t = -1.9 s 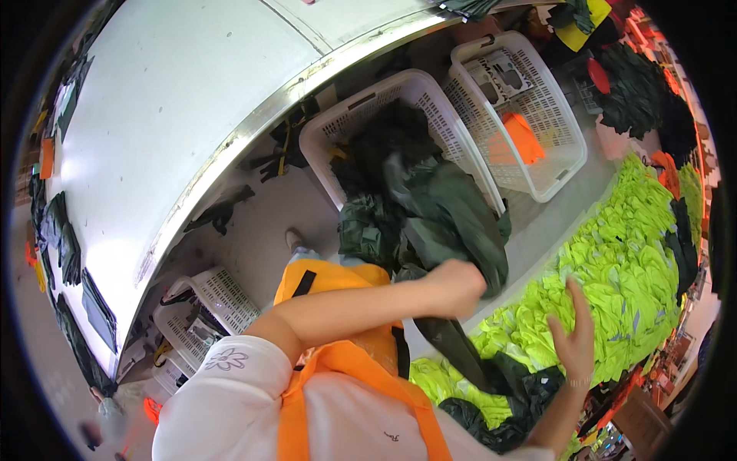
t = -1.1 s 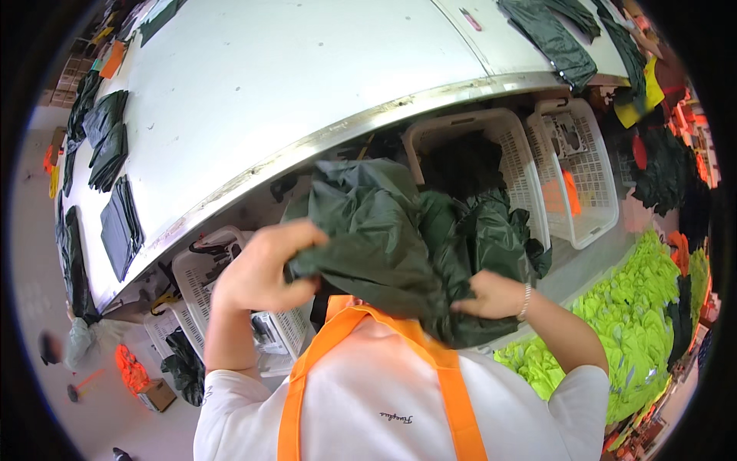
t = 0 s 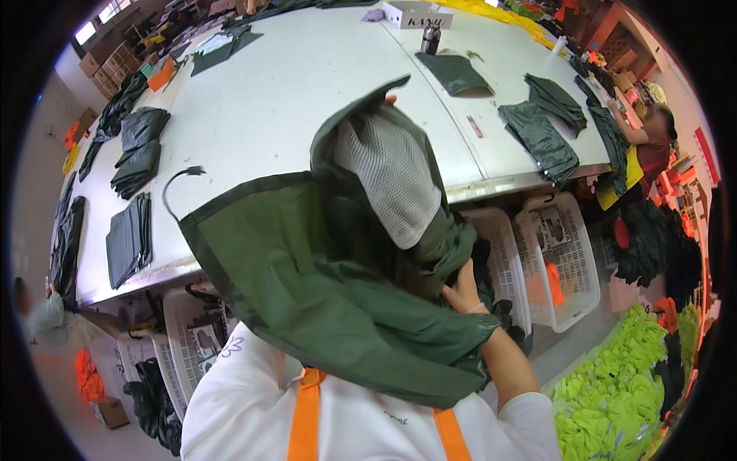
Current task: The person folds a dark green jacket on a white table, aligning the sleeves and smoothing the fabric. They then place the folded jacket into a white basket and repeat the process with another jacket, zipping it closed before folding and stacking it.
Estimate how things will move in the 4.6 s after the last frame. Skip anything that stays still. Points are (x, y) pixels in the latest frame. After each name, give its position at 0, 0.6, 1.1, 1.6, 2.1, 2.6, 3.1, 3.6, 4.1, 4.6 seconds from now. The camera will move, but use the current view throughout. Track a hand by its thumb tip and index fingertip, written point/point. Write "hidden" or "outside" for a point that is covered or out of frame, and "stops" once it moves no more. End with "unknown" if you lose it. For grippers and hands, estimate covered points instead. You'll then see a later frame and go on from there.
dark green jacket: (346, 265) (398, 266) (154, 263) (297, 156) (304, 171) (284, 166) (274, 162) (277, 161) (278, 157) (282, 156)
left hand: (378, 141)/(379, 130) (215, 193)/(215, 197) (56, 329)/(63, 327) (216, 116)/(205, 132) (240, 141)/(230, 148) (309, 173)/(306, 178) (276, 151)/(289, 146) (293, 164)/(299, 168) (278, 126)/(285, 123) (247, 150)/(246, 149)
right hand: (446, 281)/(454, 266) (583, 258)/(595, 254) (517, 179)/(526, 164) (376, 78)/(383, 86) (352, 105)/(363, 107) (334, 145)/(337, 142) (312, 138)/(328, 145) (320, 118)/(319, 102) (319, 185)/(325, 187) (355, 139)/(352, 138)

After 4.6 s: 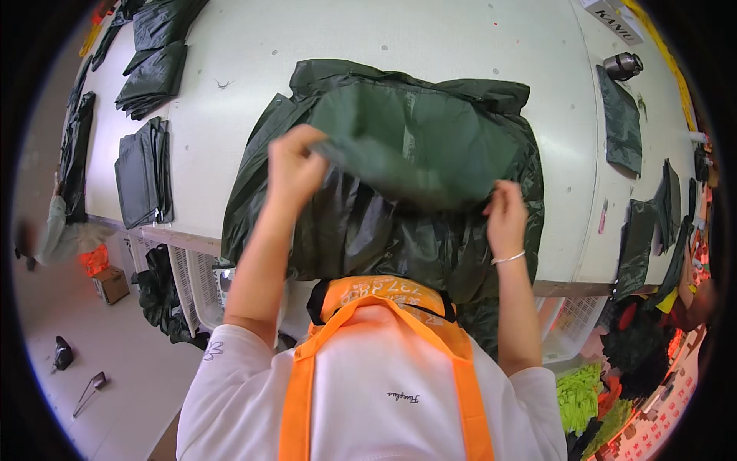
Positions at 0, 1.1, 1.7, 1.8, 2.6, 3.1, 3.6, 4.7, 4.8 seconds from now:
dark green jacket: (386, 179) (378, 185) (406, 179) (409, 172) (366, 170) (358, 168) stops
pink thread snips: (603, 216) (603, 216) (603, 216) (594, 205) (364, 74) (349, 78) (344, 87) (335, 86) (332, 85)
left hand: (329, 149)/(326, 140) (334, 168)/(316, 150) (297, 123)/(287, 112) (323, 95)/(315, 83) (349, 100)/(347, 97) (340, 92)/(338, 91) (340, 90)/(337, 90) (328, 88)/(327, 87) (327, 88)/(326, 87)
right hand: (496, 193)/(493, 188) (453, 163)/(456, 142) (580, 174)/(584, 167) (602, 219)/(608, 216) (374, 88)/(374, 85) (363, 85)/(365, 87) (353, 94)/(361, 92) (345, 94)/(354, 92) (342, 93)/(352, 92)

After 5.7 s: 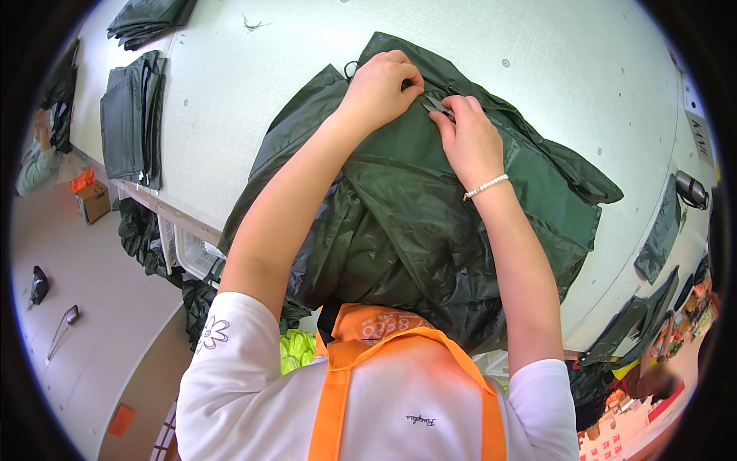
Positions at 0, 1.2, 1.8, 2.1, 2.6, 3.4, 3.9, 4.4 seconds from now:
dark green jacket: (409, 196) (430, 207) (449, 217) (449, 234) (439, 213) (434, 223) (432, 224) (439, 224)
pink thread snips: (440, 108) (608, 240) (591, 284) stops
left hand: (418, 87)/(414, 80) (257, 133)/(250, 132) (357, 154)/(345, 136) (477, 219)/(510, 195) (470, 242)/(485, 215) (457, 217)/(457, 198) (463, 184)/(464, 175) (476, 175)/(477, 161)
right hand: (436, 113)/(448, 108) (604, 239)/(607, 236) (549, 247)/(552, 236) (497, 250)/(497, 220) (453, 286)/(462, 261) (472, 221)/(477, 214) (479, 205)/(485, 195) (492, 190)/(499, 186)

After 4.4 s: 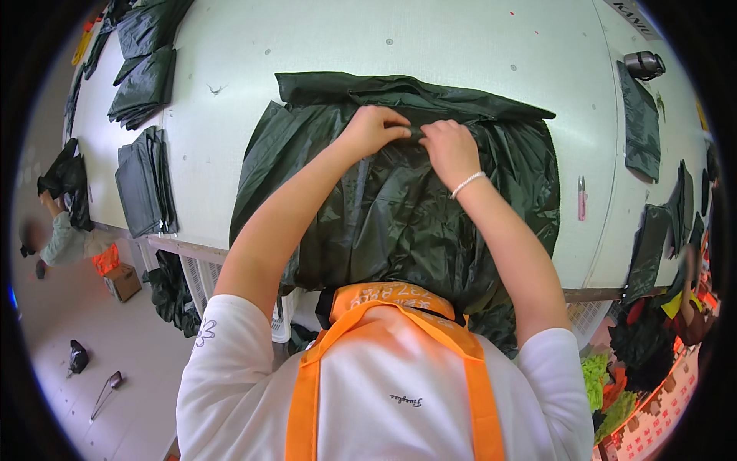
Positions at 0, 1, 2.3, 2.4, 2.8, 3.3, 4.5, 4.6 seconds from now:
dark green jacket: (397, 190) (401, 186) (415, 180) (415, 179) (412, 177) (409, 190) (355, 206) (355, 207)
pink thread snips: (582, 198) (582, 198) (582, 198) (582, 198) (582, 198) (580, 192) (291, 145) (296, 143)
left hand: (404, 134)/(403, 125) (388, 85)/(400, 76) (491, 96)/(478, 89) (493, 92)/(480, 89) (410, 75)/(397, 79) (311, 123)/(283, 117) (295, 139)/(301, 134) (292, 139)/(301, 135)
right hand: (423, 140)/(428, 135) (433, 97)/(435, 97) (498, 93)/(499, 87) (497, 93)/(498, 86) (512, 97)/(513, 95) (574, 192)/(586, 186) (312, 128)/(317, 121) (314, 123)/(320, 117)

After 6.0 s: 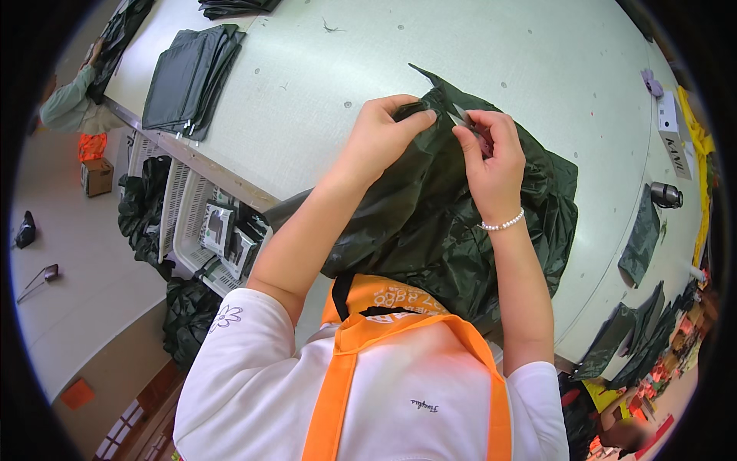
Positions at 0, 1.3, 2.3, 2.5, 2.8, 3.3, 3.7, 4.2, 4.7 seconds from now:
dark green jacket: (432, 207) (454, 206) (506, 231) (491, 228) (487, 274) (411, 420) outside (529, 293) (456, 181)
pink thread snips: (470, 127) (522, 141) (593, 290) (595, 299) stops
left hand: (430, 116)/(431, 114) (428, 105)/(421, 97) (532, 245)/(508, 207) (537, 247)/(516, 210) (532, 298)/(549, 289) outside (338, 444)/(347, 429) unknown
right hand: (456, 129)/(471, 119) (501, 140)/(518, 135) (591, 276)/(603, 277) (531, 267)/(543, 257) (537, 280)/(536, 268) (498, 356)/(497, 354) outside unknown

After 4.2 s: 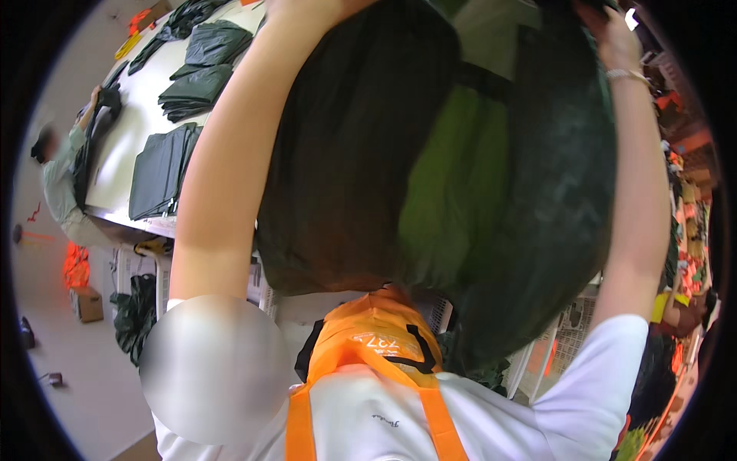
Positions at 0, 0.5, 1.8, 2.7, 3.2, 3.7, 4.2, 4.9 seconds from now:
dark green jacket: (438, 161) (376, 170) (408, 181) (428, 187) (455, 175) stops
pink thread snips: (562, 205) (562, 205) (559, 201) (557, 232) (554, 207) (567, 232) (548, 219) (591, 215)
left hand: outside (349, 228)/(335, 195) (409, 208)/(401, 193) (402, 230)/(413, 192) (525, 232)/(506, 196) (517, 231)/(517, 222) (523, 230)/(524, 221) (526, 226)/(517, 224)
right hand: outside (440, 234)/(448, 207) (558, 198)/(564, 191) (543, 230)/(545, 237) (539, 211)/(537, 215) (544, 232)/(546, 220) (535, 218)/(537, 215) (578, 211)/(574, 211)

